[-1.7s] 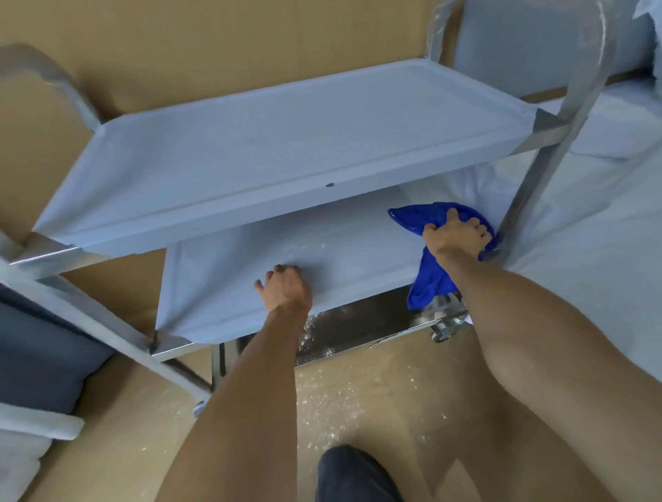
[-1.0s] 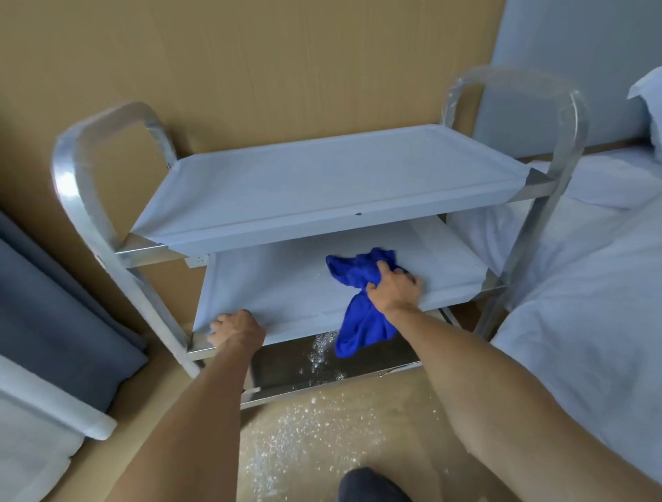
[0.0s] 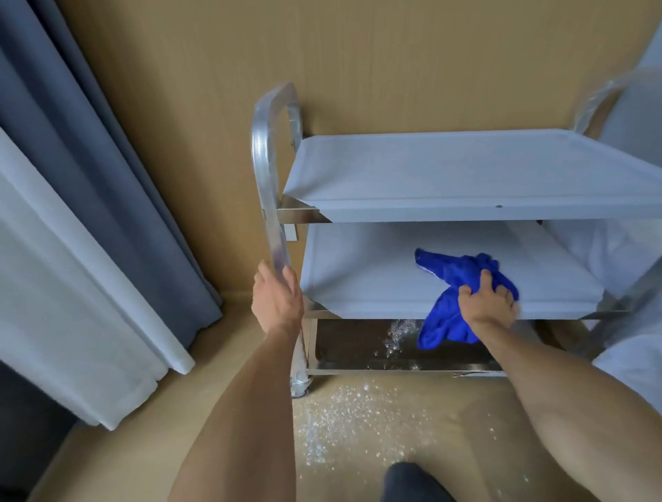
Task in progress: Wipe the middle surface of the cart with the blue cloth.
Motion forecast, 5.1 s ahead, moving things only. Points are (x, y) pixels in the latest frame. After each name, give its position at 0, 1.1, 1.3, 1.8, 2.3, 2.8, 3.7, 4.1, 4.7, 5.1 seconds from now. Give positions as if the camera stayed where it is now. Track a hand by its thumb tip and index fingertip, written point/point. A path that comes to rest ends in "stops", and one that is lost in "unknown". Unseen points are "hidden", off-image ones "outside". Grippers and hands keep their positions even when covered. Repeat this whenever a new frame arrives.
blue cloth: (462, 290) (383, 290) (312, 274) (389, 293) (511, 290) (436, 276) (352, 285) (311, 282) (542, 296) (467, 270)
left hand: (284, 269)/(274, 274) (284, 270)/(277, 271) (281, 270)/(271, 275) (294, 275)/(279, 270) (444, 301)/(419, 302) (391, 304)/(391, 297) (291, 283)/(286, 292) (293, 287)/(283, 291) (398, 298)/(395, 292) (430, 297)/(423, 291)
right hand: (469, 288)/(487, 276) (365, 302)/(383, 274) (296, 309)/(307, 277) (396, 294)/(407, 282) (532, 292)/(547, 281) (430, 280)/(436, 263) (349, 290)/(358, 267) (311, 296)/(317, 276) (558, 303)/(585, 292) (462, 285)/(470, 269)

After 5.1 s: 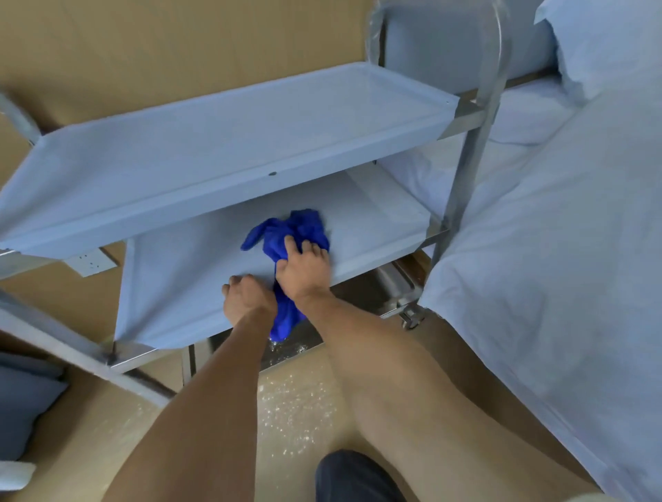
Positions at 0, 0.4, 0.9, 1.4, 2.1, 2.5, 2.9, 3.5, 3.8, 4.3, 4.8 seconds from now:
blue cloth: (290, 246) (373, 224) (243, 242) (263, 259) (100, 321) (140, 339) (243, 290) (291, 269) (406, 223) (355, 250) (363, 246)
left hand: (255, 293)/(250, 287) (274, 284)/(265, 278) (212, 291)/(222, 289) (25, 357)/(35, 372) (39, 346)/(53, 363) (43, 349)/(52, 365) (131, 357)/(76, 346) (208, 343)/(194, 308) (242, 318)/(231, 301) (247, 315)/(249, 298) (244, 313)/(251, 295)
right hand: (288, 266)/(295, 244) (390, 221)/(406, 206) (233, 255)/(239, 230) (279, 256)/(289, 235) (73, 353)/(80, 321) (175, 364)/(153, 318) (254, 320)/(264, 274) (295, 284)/(327, 258) (400, 234)/(435, 243) (337, 262)/(380, 260) (336, 267)/(370, 254)

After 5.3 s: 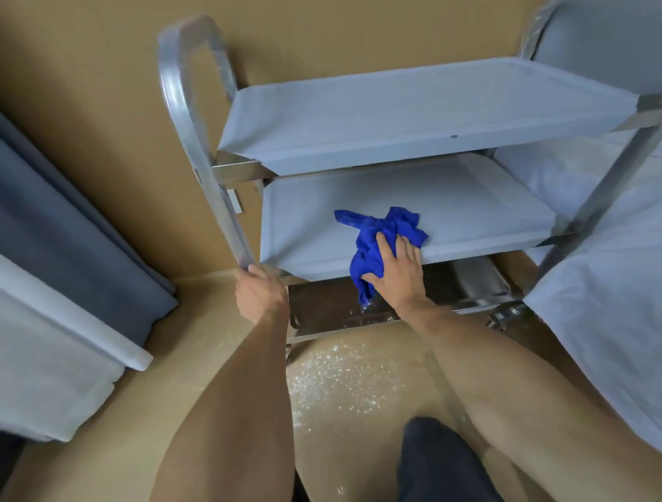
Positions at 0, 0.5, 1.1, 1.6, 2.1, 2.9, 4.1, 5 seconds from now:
blue cloth: (381, 238) (288, 242) (445, 234) (329, 247) (523, 227) (415, 336) (372, 226) (384, 270)
three-tier metal cart: (409, 155) (409, 155) (409, 155) (409, 155) (409, 155) (409, 155) (409, 155) (383, 152)
left hand: (249, 269)/(249, 276) (240, 267)/(242, 276) (298, 266)/(294, 265) (333, 276)/(335, 269) (349, 277)/(342, 269) (374, 256)/(373, 287) outside outside
right hand: (365, 279)/(383, 238) (269, 279)/(270, 249) (461, 263)/(477, 227) (359, 280)/(354, 239) (554, 250)/(569, 245) (402, 261)/(415, 292) (371, 21)/outside (102, 31)/(135, 44)

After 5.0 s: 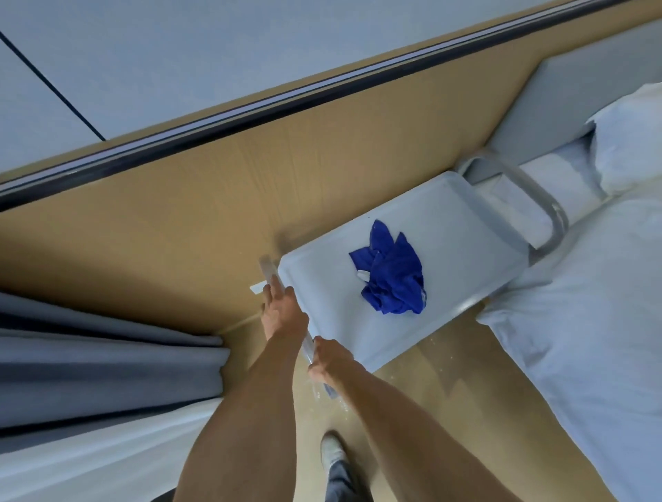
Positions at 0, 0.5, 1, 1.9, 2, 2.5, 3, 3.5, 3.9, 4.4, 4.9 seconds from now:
blue cloth: (391, 273) (391, 273) (391, 273) (391, 273) (391, 273) (391, 273) (391, 273) (391, 273) (391, 273) (363, 268) (374, 335)
three-tier metal cart: (398, 271) (405, 307) (412, 362) (398, 382) (398, 379) (390, 362) (381, 347) (376, 329) (360, 304) (365, 284) (365, 284)
left hand: (291, 311)/(291, 298) (315, 394)/(311, 387) outside outside outside (390, 476)/(380, 459) (376, 407)/(331, 376) (399, 391)/(351, 395) (391, 358)/(352, 367) (397, 332)/(372, 349) (371, 351)/(370, 350)
right hand: (316, 366)/(319, 351) (370, 463)/(364, 448) outside outside outside outside/(450, 445) (447, 447)/(436, 395) (462, 401)/(442, 352) (437, 353)/(422, 310) (379, 284)/(382, 249) (420, 386)/(408, 364)

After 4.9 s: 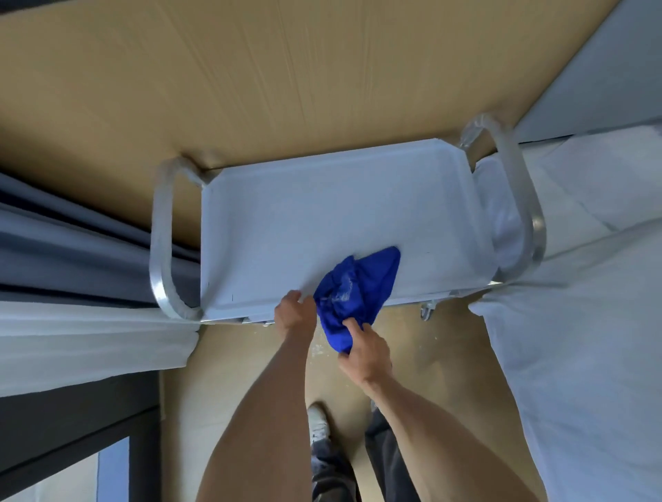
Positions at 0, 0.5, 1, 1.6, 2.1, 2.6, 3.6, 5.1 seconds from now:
blue cloth: (354, 293) (341, 390) (342, 323) (328, 304) (378, 269) (411, 255) (265, 277) (401, 250)
left hand: (306, 302)/(308, 302) (309, 412)/(319, 409) (321, 344)/(326, 346) (315, 333)/(326, 334) (348, 314)/(352, 300) (331, 305)/(327, 308) (235, 325)/(239, 332) (256, 326)/(242, 325)
right hand: (348, 354)/(347, 328) (335, 377)/(335, 384) (342, 331)/(341, 335) (317, 344)/(340, 317) (364, 295)/(387, 279) (389, 278)/(408, 264) (259, 321)/(254, 307) (376, 280)/(390, 267)

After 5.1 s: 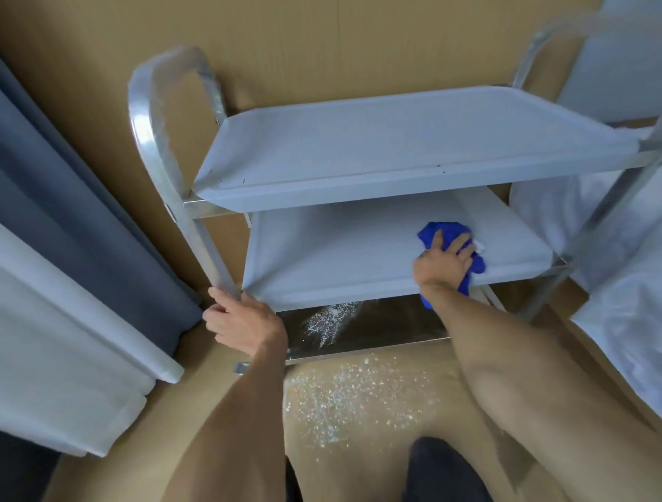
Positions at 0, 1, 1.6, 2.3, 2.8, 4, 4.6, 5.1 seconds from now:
blue cloth: (448, 248) (496, 232) (528, 227) (499, 218) (532, 231) (500, 257) (417, 263) (309, 282)
left hand: (244, 297)/(221, 293) (414, 262)/(382, 259) (417, 255)/(378, 246) (463, 259)/(442, 247) (468, 259)/(440, 243) (381, 293)/(376, 270) (331, 294)/(323, 286) (254, 305)/(245, 293)
right hand: (427, 252)/(445, 233) (481, 238)/(493, 219) (516, 231)/(535, 211) (484, 219)/(496, 201) (518, 233)/(541, 215) (505, 261)/(519, 243) (408, 275)/(423, 252) (305, 309)/(304, 271)

